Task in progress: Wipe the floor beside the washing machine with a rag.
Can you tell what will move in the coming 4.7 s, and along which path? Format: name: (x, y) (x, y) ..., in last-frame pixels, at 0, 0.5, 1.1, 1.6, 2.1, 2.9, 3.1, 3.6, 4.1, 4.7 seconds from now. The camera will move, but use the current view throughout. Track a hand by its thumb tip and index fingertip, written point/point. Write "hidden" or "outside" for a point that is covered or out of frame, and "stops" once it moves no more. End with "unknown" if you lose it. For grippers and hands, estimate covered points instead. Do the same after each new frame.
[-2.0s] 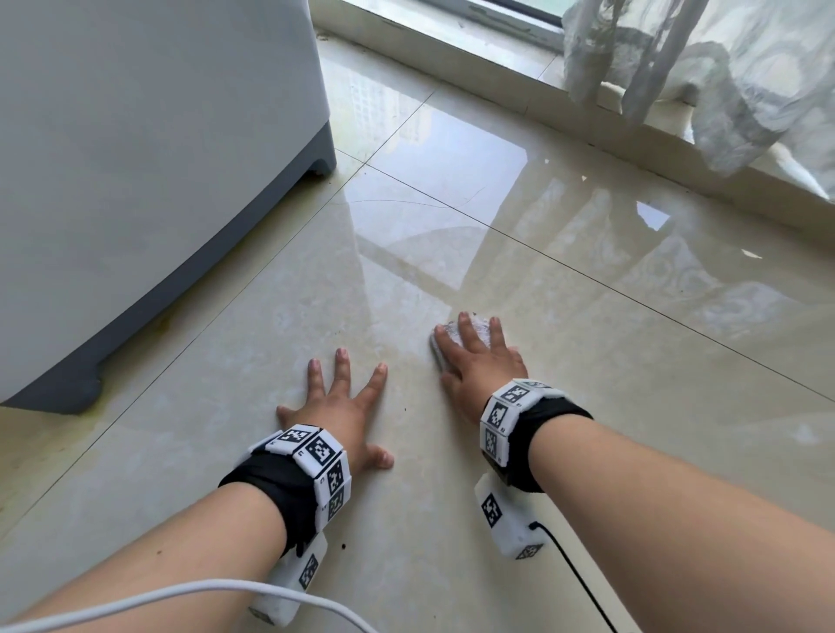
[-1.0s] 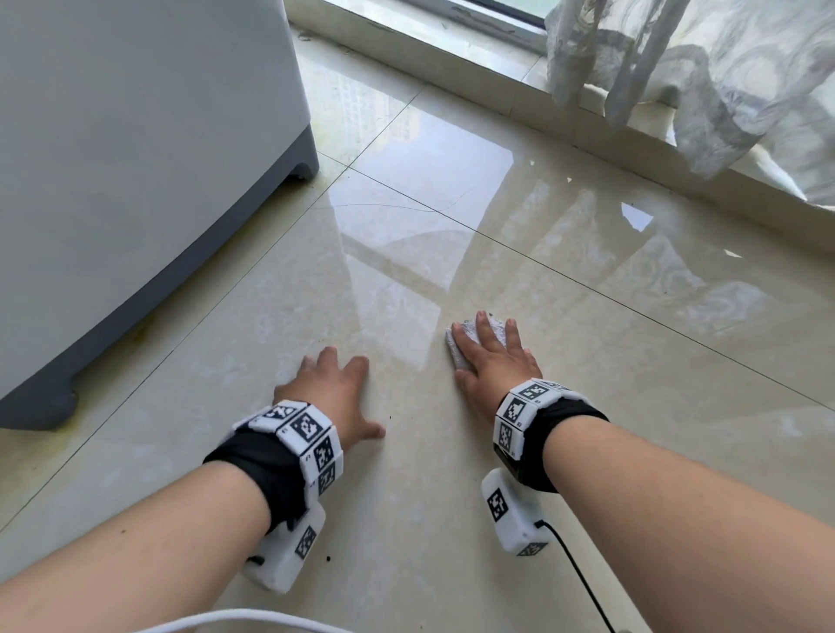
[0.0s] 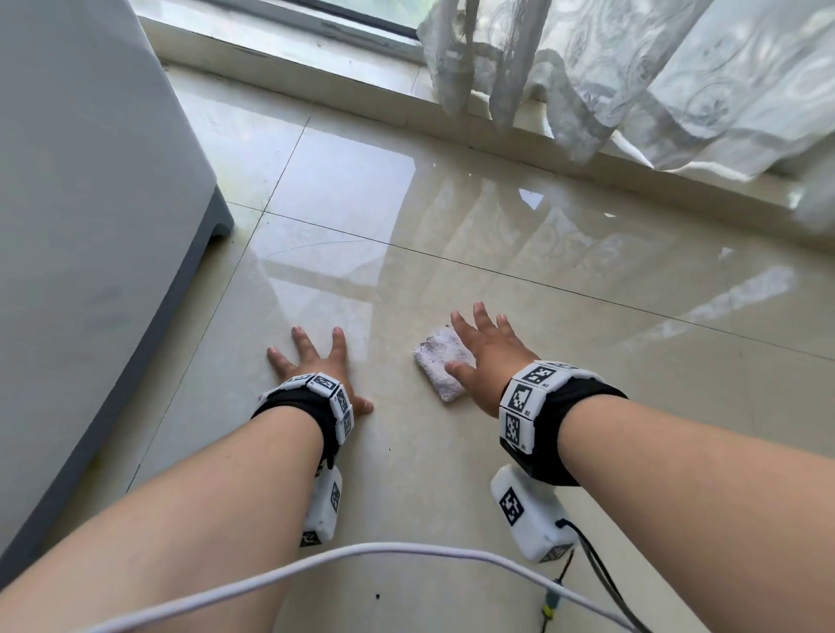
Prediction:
small white rag: (445, 362) (486, 380) (498, 379) (479, 363) (472, 334) (345, 335) (432, 297) (369, 303) (427, 282) (275, 351)
left hand: (374, 401)/(336, 325) (388, 435)/(352, 351) (362, 482)/(338, 385) (370, 470)/(336, 370) (354, 437)/(317, 346) (347, 446)/(306, 353) (340, 448)/(296, 356) (335, 452)/(289, 361) (359, 458)/(317, 364) (347, 484)/(310, 400)
right hand: (450, 356)/(454, 303) (434, 404)/(425, 356) (462, 399)/(430, 351) (464, 375)/(466, 336) (459, 344)/(456, 309) (337, 345)/(333, 313) (419, 306)/(428, 275) (349, 306)/(354, 281) (414, 300)/(419, 265) (289, 374)/(272, 325)

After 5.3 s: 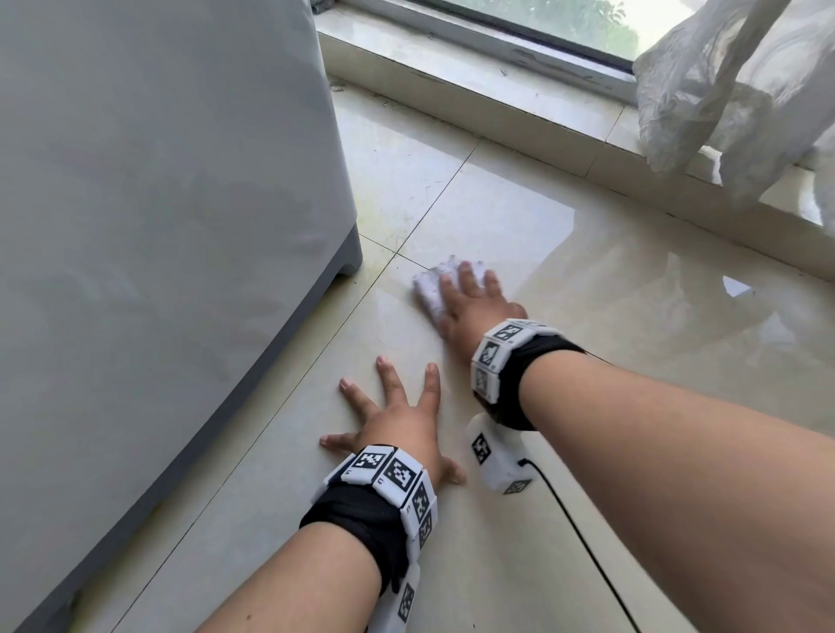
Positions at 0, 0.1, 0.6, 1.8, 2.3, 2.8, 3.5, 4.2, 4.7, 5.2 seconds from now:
small white rag: (446, 287) (390, 314) (429, 289) (475, 287) (464, 298) (470, 311) (516, 291) (464, 323) (414, 366) (411, 379)
left hand: (449, 461)/(430, 369) (432, 435)/(427, 372) (446, 461)/(415, 358) (413, 428)/(365, 334) (439, 445)/(372, 348) (456, 485)/(388, 375) (451, 521)/(381, 400) (420, 527)/(359, 403) (408, 499)/(332, 388) (400, 476)/(330, 377)
right hand: (430, 313)/(433, 271) (390, 348)/(381, 294) (435, 312)/(431, 274) (463, 309)/(462, 271) (459, 318)/(448, 280) (463, 334)/(449, 295) (498, 305)/(497, 272) (451, 353)/(434, 314) (421, 395)/(396, 347) (406, 423)/(385, 363)

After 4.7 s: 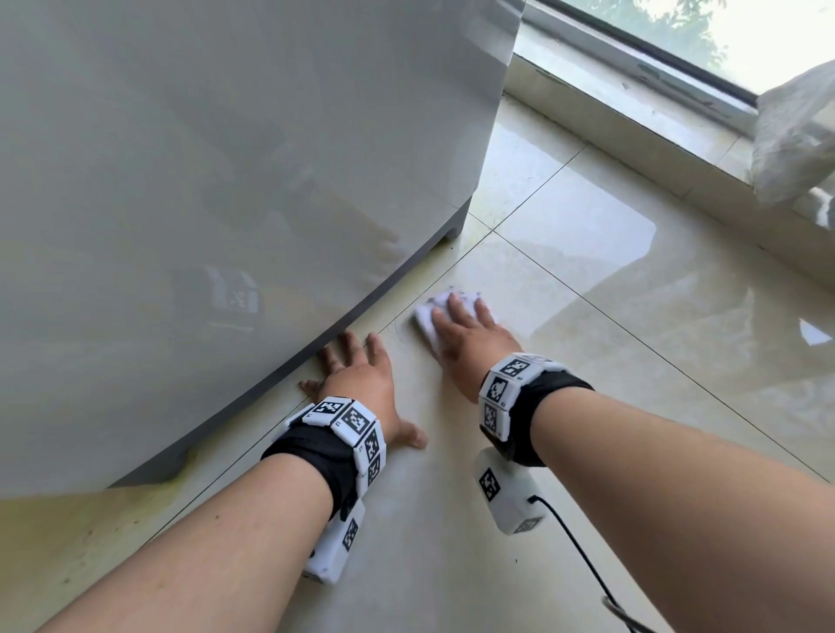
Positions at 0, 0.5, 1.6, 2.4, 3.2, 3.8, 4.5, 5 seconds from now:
small white rag: (447, 321) (443, 332) (446, 327) (546, 337) (520, 372) (586, 368) (711, 367) (733, 325)
left hand: (424, 439)/(367, 329) (419, 417)/(367, 318) (420, 413)/(349, 303) (444, 416)/(377, 308) (479, 446)/(446, 330) (511, 439)/(482, 326) (596, 416)/(578, 302) (607, 389)/(583, 266)
right hand: (450, 348)/(433, 301) (432, 371)/(421, 313) (442, 364)/(423, 308) (535, 357)/(532, 317) (517, 409)/(504, 348) (572, 389)/(561, 345) (703, 382)/(690, 348) (721, 341)/(697, 307)

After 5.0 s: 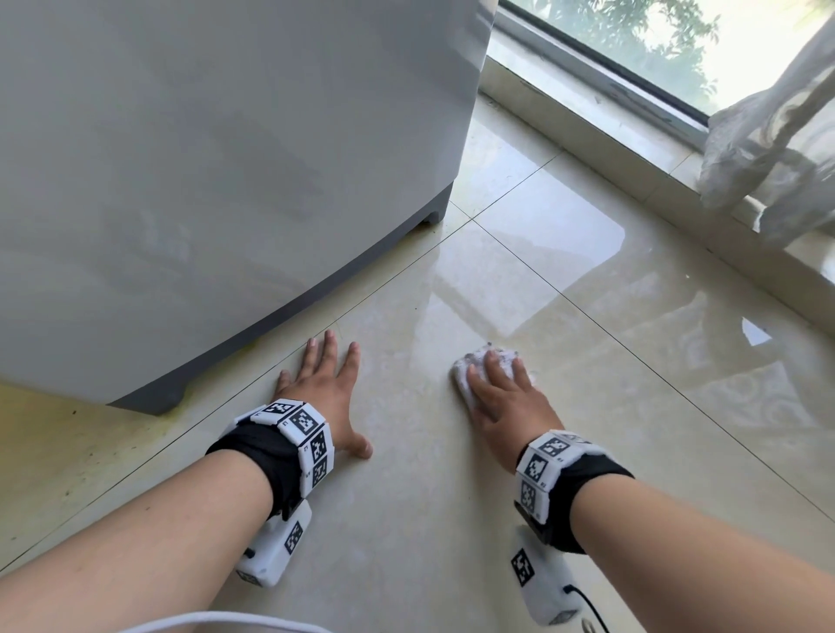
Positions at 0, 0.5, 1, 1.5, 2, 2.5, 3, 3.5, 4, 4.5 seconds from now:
small white rag: (485, 375) (515, 364) (559, 335) (603, 324) (608, 359) (587, 363) (574, 350) (607, 349) (599, 324) (612, 335)
left hand: (371, 447)/(350, 336) (468, 441)/(412, 337) (481, 399)/(432, 310) (513, 368)/(472, 295) (518, 362)/(485, 295) (493, 339)/(472, 277) (500, 349)/(475, 290) (503, 391)/(465, 311) (531, 411)/(486, 319) (559, 433)/(516, 333)
right hand: (468, 392)/(460, 360) (514, 386)/(489, 353) (550, 348)/(537, 320) (589, 338)/(588, 309) (595, 370)/(596, 342) (573, 378)/(578, 346) (568, 365)/(567, 334) (595, 361)/(600, 327) (589, 339)/(589, 298) (603, 349)/(607, 313)

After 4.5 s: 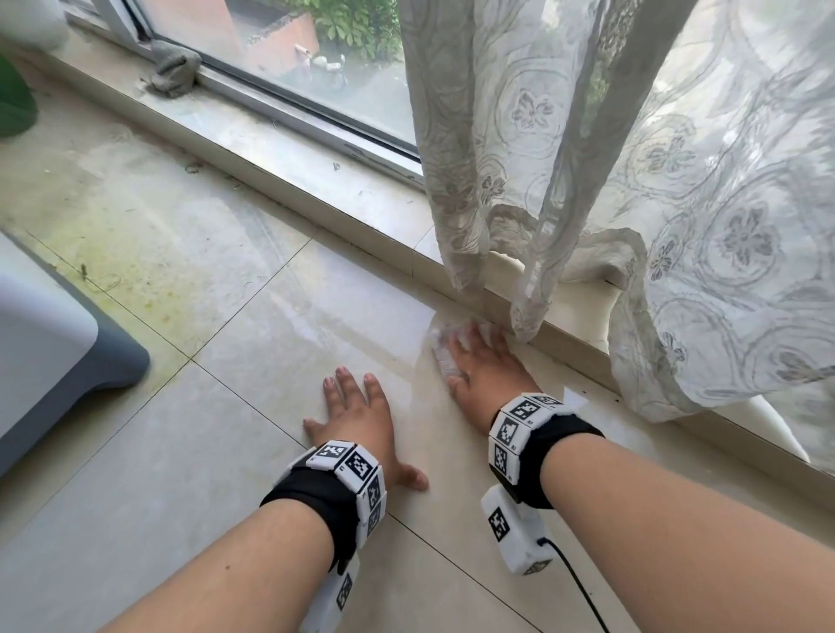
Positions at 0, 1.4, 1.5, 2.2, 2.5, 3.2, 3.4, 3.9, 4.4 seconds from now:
small white rag: (463, 350) (498, 371) (499, 374) (468, 375) (488, 381) (451, 357) (430, 348) (368, 328) (345, 305)
left hand: (425, 482)/(363, 370) (401, 481)/(337, 378) (389, 478)/(324, 377) (316, 469)/(240, 384) (295, 466)/(224, 383) (272, 450)/(199, 378) (272, 445)/(198, 373) (209, 445)/(105, 386) (198, 431)/(85, 376)
right hand: (456, 369)/(456, 326) (483, 394)/(487, 344) (482, 396)/(487, 346) (453, 395)/(459, 349) (472, 398)/(484, 356) (432, 370)/(450, 334) (413, 358)/(431, 324) (353, 345)/(363, 305) (328, 328)/(331, 286)

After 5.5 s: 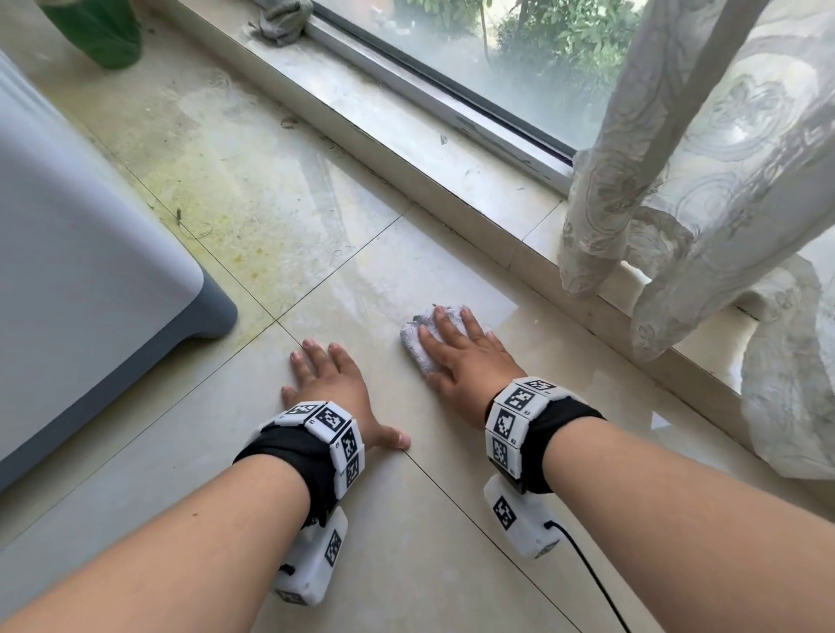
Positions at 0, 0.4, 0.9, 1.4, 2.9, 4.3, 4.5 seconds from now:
small white rag: (434, 335) (494, 290) (420, 340) (538, 294) (563, 307) (581, 382) (516, 410)
left hand: (407, 444)/(327, 341) (414, 447)/(335, 342) (426, 456)/(349, 349) (471, 477)/(395, 355) (509, 547)/(431, 397) (491, 520)/(409, 376) (495, 518)/(411, 374)
right hand: (429, 363)/(419, 320) (482, 313)/(482, 273) (415, 357)/(402, 321) (523, 312)/(525, 273) (548, 332)/(541, 286) (548, 395)/(545, 351) (490, 445)/(484, 384)

